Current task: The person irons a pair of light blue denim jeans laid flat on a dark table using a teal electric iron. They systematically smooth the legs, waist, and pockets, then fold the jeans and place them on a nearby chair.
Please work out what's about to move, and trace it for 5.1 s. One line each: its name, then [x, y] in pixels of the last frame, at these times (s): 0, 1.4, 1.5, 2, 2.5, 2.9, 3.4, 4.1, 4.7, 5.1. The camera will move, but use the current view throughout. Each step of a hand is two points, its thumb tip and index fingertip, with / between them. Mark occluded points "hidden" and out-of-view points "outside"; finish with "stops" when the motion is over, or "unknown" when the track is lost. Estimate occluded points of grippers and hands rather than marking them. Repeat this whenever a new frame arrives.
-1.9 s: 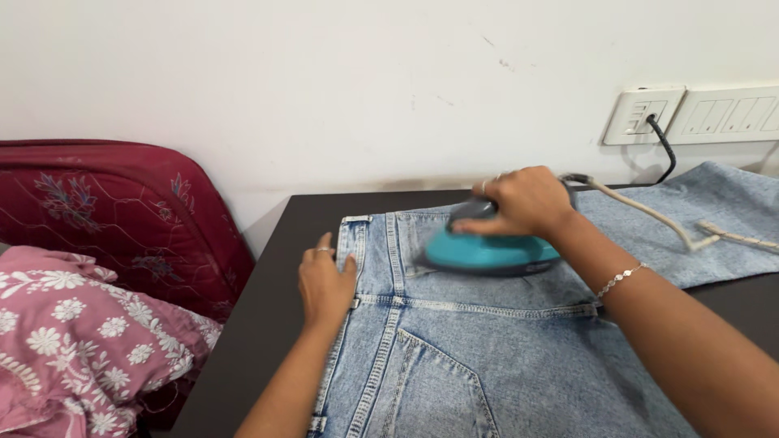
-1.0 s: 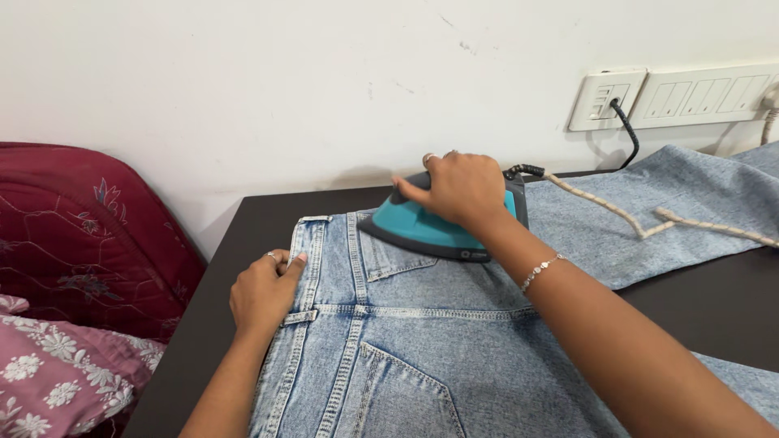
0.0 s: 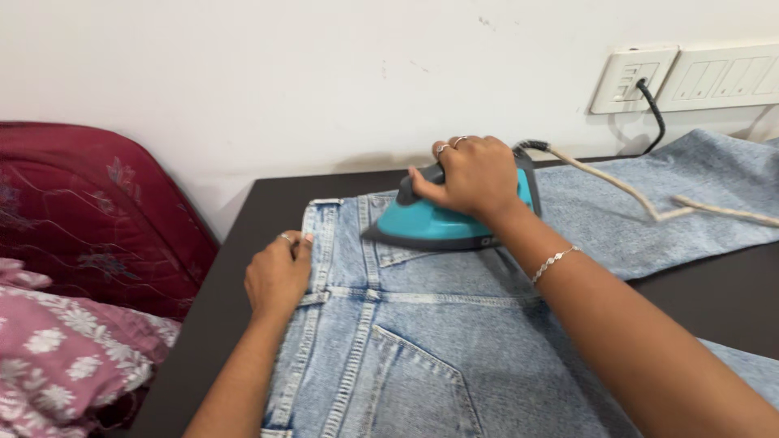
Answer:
teal electric iron: [455, 217] [406, 228] [403, 229] [394, 241] [388, 225] [476, 214] [558, 227] [390, 302] [393, 366] [410, 387]
left hand: [309, 237]/[302, 242] [299, 233]/[297, 241] [295, 231]/[295, 238] [270, 213]/[298, 240] [289, 221]/[294, 243] [303, 243]/[297, 244] [307, 244]/[301, 248] [315, 252]/[309, 263] [311, 245]/[295, 244] [312, 249]/[297, 249]
right hand: [415, 171]/[443, 162] [369, 177]/[405, 181] [368, 177]/[402, 183] [355, 192]/[385, 185] [347, 167]/[382, 177] [439, 154]/[475, 168] [520, 165]/[558, 179] [331, 261]/[385, 253] [328, 332]/[384, 305] [345, 362]/[398, 328]

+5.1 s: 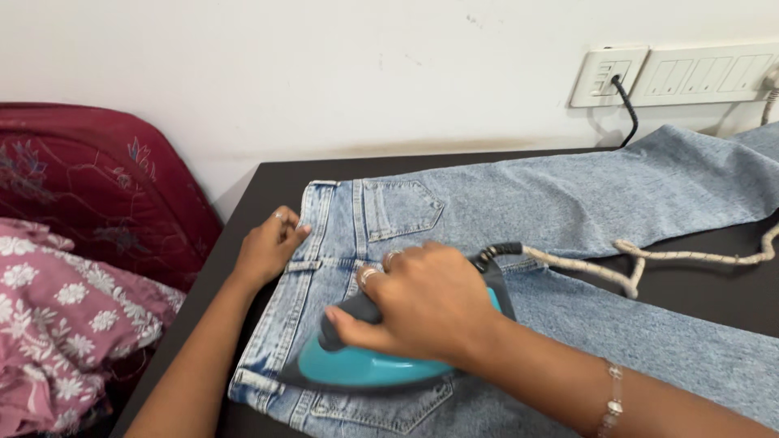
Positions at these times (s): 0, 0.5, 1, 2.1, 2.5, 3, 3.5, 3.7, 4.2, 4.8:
teal electric iron: [396, 348] [396, 365] [458, 406] outside [513, 312] [616, 355] [616, 366] [507, 381] outside [418, 366]
left hand: [307, 232]/[293, 234] [305, 227]/[291, 228] [325, 232]/[279, 231] [322, 246]/[279, 208] [385, 282]/[378, 252] [391, 310]/[379, 260] [386, 305]/[373, 256] [381, 302]/[374, 262] [380, 302]/[376, 256] [297, 279]/[270, 256]
right hand: [335, 326]/[385, 297] [336, 338]/[390, 308] [431, 383]/[461, 335] outside/[736, 377] [492, 297]/[506, 257] [609, 336]/[614, 294] [601, 343]/[607, 294] [492, 358]/[507, 311] outside/[677, 393] [393, 339]/[407, 298]

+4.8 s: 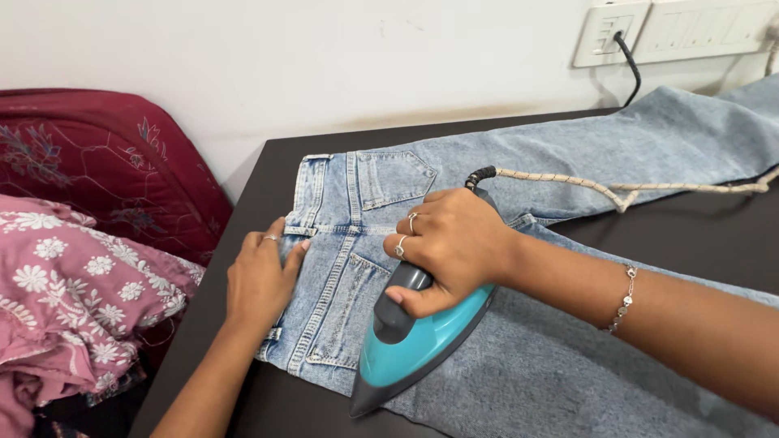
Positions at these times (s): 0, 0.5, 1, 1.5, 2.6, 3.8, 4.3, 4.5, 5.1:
teal electric iron: [420, 319] [388, 312] [366, 300] [363, 303] [377, 302] [336, 294] [344, 305] [345, 297] [348, 288]
left hand: [302, 245]/[276, 223] [265, 230]/[264, 246] [259, 235]/[261, 247] [263, 239]/[262, 254] [246, 308]/[246, 308] [229, 349]/[224, 358] [227, 352]/[225, 362] [227, 347]/[222, 358] [236, 339]/[215, 357]
right hand: [396, 293]/[410, 256] [354, 294]/[366, 257] [308, 263]/[354, 238] [308, 283]/[354, 244] [329, 277]/[366, 244] [289, 305]/[297, 234] [276, 303]/[314, 252] [286, 301]/[300, 242] [285, 282]/[324, 235]

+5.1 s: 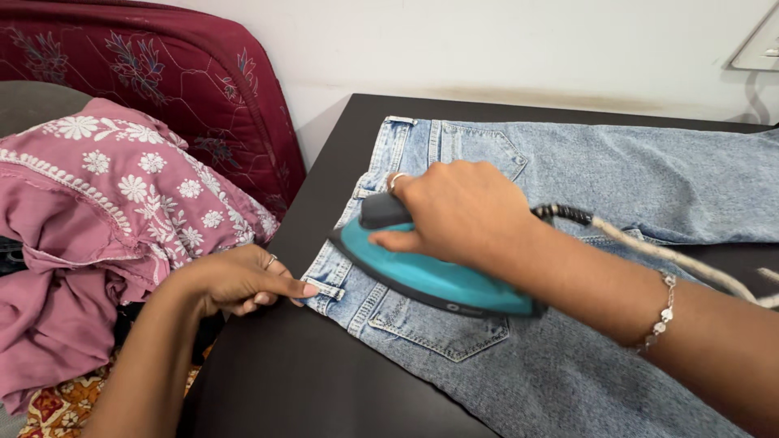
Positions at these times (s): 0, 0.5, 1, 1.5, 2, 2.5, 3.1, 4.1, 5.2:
teal electric iron: [438, 264] [431, 260] [424, 264] [430, 266] [421, 265] [427, 257] [424, 252] [455, 202] [457, 199]
left hand: [310, 291]/[287, 305] [314, 271]/[308, 278] [309, 274]/[308, 279] [310, 269]/[306, 272] [308, 269]/[305, 273] [308, 268]/[301, 275] [306, 263]/[301, 271] [349, 214]/[323, 233] [360, 192]/[326, 210]
right hand: [376, 246]/[418, 203] [373, 231]/[424, 195] [365, 253]/[396, 196] [365, 243]/[404, 197] [359, 242]/[390, 183] [362, 238]/[400, 188] [365, 246]/[403, 191] [398, 166]/[442, 134] [403, 166]/[439, 122]

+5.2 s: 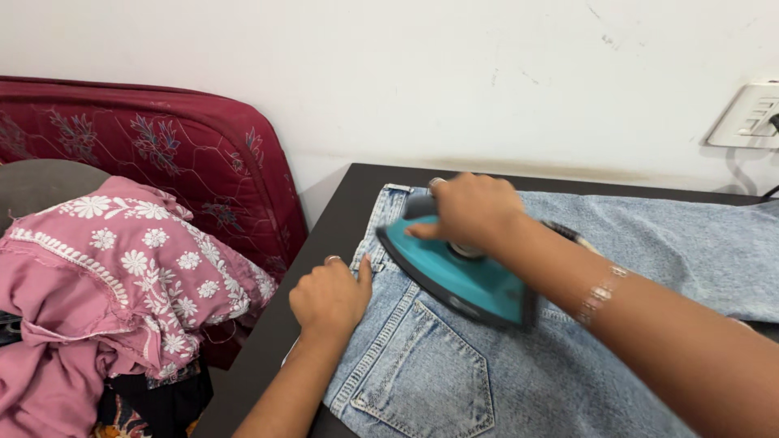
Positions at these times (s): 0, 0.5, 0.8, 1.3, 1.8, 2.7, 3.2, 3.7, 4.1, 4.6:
teal electric iron: [460, 268] [471, 260] [459, 239] [455, 234] [454, 223] [467, 217] [487, 207] [471, 214] [482, 222] [493, 222]
left hand: [367, 258]/[334, 275] [403, 264]/[369, 234] [404, 265]/[373, 242] [406, 270]/[360, 226] [409, 272]/[376, 239] [399, 226]/[372, 238] [392, 230]/[367, 246] [385, 215]/[376, 216] stops
right hand: [407, 236]/[440, 194] [421, 234]/[457, 201] [416, 228]/[440, 186] [414, 226]/[435, 182] [415, 215]/[435, 168] [421, 200]/[449, 169] [436, 193]/[465, 160] [428, 191]/[462, 163] [436, 208]/[460, 168] [448, 214]/[470, 169]

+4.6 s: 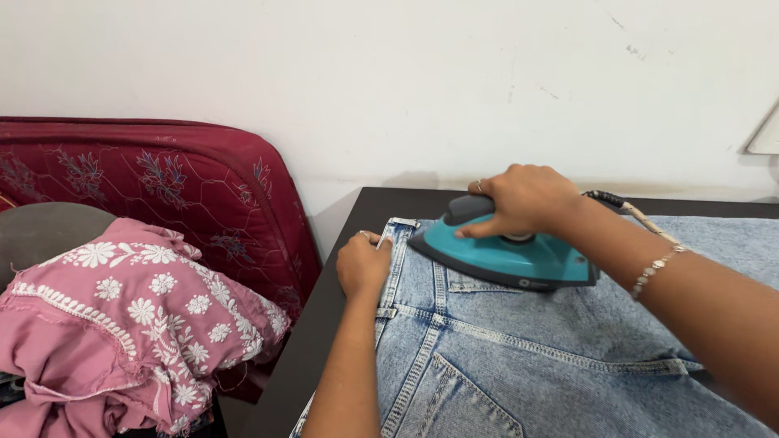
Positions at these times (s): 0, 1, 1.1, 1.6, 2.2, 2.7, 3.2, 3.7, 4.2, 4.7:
teal electric iron: [505, 249] [472, 256] [473, 255] [464, 256] [450, 257] [447, 260] [446, 262] [451, 255] [481, 269] [494, 284]
left hand: [390, 239]/[381, 244] [377, 279]/[371, 277] [377, 283]/[369, 277] [376, 292]/[363, 295] [368, 296]/[358, 297] [361, 296]/[345, 308] [360, 327]/[358, 314] [359, 325]/[353, 313] stops
right hand: [458, 242]/[477, 193] [424, 238]/[448, 196] [422, 243]/[445, 203] [414, 253]/[430, 204] [398, 246]/[423, 204] [393, 236]/[417, 199] [414, 258]/[428, 221] [396, 244]/[427, 204] [417, 239]/[452, 212] [427, 252]/[462, 216]

